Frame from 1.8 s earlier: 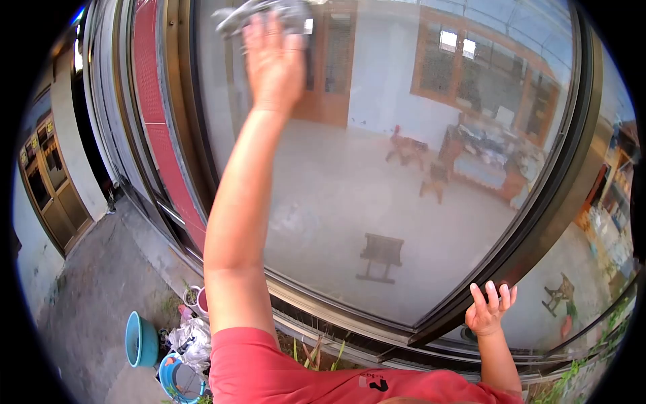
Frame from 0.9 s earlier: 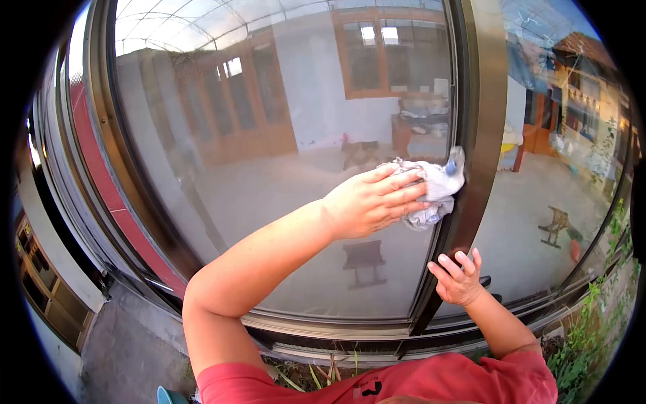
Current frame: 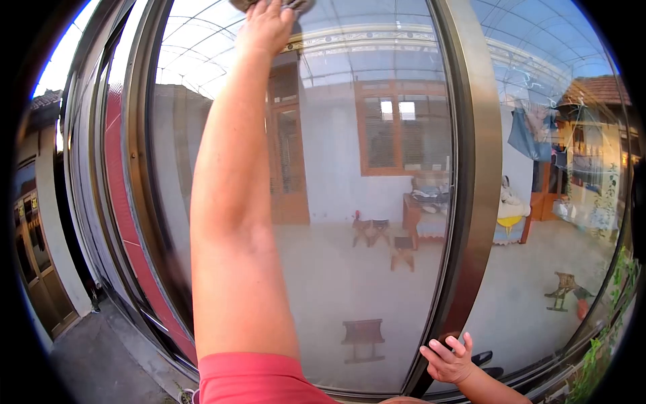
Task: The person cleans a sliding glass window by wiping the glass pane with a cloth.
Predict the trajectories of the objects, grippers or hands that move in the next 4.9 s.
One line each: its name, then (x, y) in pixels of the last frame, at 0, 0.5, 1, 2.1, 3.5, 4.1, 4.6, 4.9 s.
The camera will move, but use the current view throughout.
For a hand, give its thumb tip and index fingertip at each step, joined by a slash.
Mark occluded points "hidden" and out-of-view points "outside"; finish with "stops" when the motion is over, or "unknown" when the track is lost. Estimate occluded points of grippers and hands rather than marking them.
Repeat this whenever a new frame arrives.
grey-white cloth with blue patches: (273, 5) (152, 119) (432, 56) (162, 82) (434, 246) (422, 263) (387, 270) (508, 253)
left hand: (282, 11)/outside (167, 104)/(158, 106) (418, 84)/(421, 53) (168, 83)/(163, 76) (399, 265)/(426, 247) (421, 295)/(433, 275) (393, 292)/(397, 269) (482, 262)/(510, 247)
right hand: (433, 362)/(424, 351) (432, 362)/(424, 349) (432, 362)/(426, 349) (435, 361)/(429, 348) (431, 359)/(426, 348) (439, 366)/(432, 359) (465, 369)/(460, 360) (467, 370)/(462, 360)

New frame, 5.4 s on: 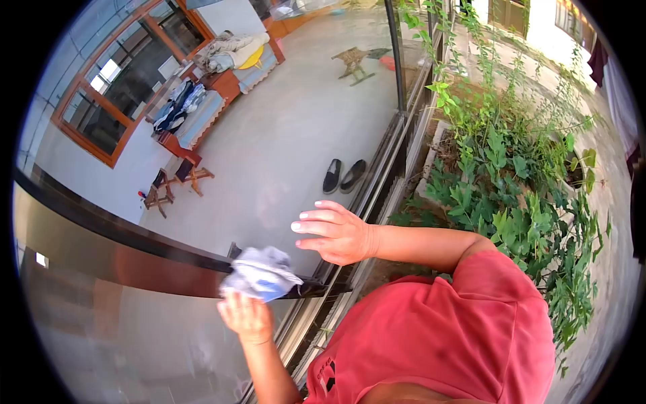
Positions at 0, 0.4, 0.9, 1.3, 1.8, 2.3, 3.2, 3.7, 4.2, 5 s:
grey-white cloth with blue patches: (260, 274) (282, 277) (303, 290) (283, 286) (236, 275) (248, 283) (176, 266) (131, 252) (201, 273) (145, 260)
left hand: (256, 293)/(250, 284) (279, 299)/(277, 288) (310, 304)/(308, 295) (314, 305)/(314, 293) (220, 293)/(211, 281) (235, 286)/(223, 275) unknown
right hand: (325, 244)/(303, 244) (320, 247)/(300, 246) (321, 276)/(307, 272) (312, 293)/(299, 288) (310, 270)/(292, 253) (314, 284)/(293, 258) (310, 273)/(292, 271) (327, 254)/(309, 247) (318, 263)/(300, 260) (309, 276)/(285, 276)

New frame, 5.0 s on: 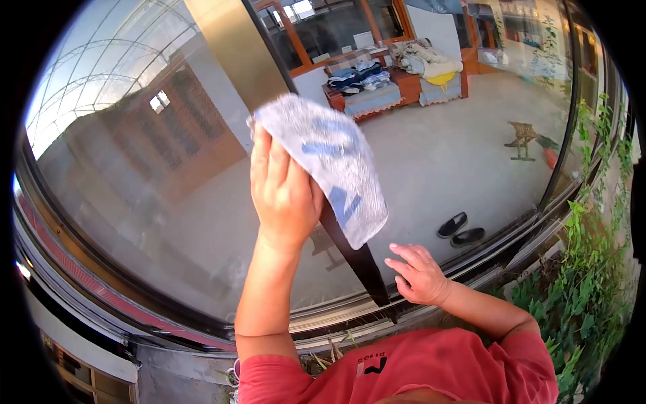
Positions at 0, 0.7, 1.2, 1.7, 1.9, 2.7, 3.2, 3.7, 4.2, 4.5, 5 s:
grey-white cloth with blue patches: (328, 167) (349, 209) (311, 126) (350, 213) (366, 254) (362, 268) (370, 302) (281, 317) (367, 300) (369, 295) (360, 288)
left hand: (315, 157)/(305, 129) (339, 210)/(335, 190) (291, 130)/(280, 99) (345, 218)/(338, 201) (367, 253)/(356, 236) (345, 256)/(350, 235) (367, 301)/(367, 287) (281, 319)/(273, 311) (356, 294)/(362, 294) (370, 285)/(372, 286) (366, 280)/(363, 273)
right hand: (402, 276)/(389, 262) (384, 280)/(368, 269) (375, 272)/(359, 261) (386, 280)/(369, 268) (390, 284)/(374, 274) (389, 290)/(381, 282) (381, 290)/(370, 288) (362, 267)/(348, 264) (347, 266)/(336, 262) (348, 267)/(338, 263) (349, 283)/(339, 263)

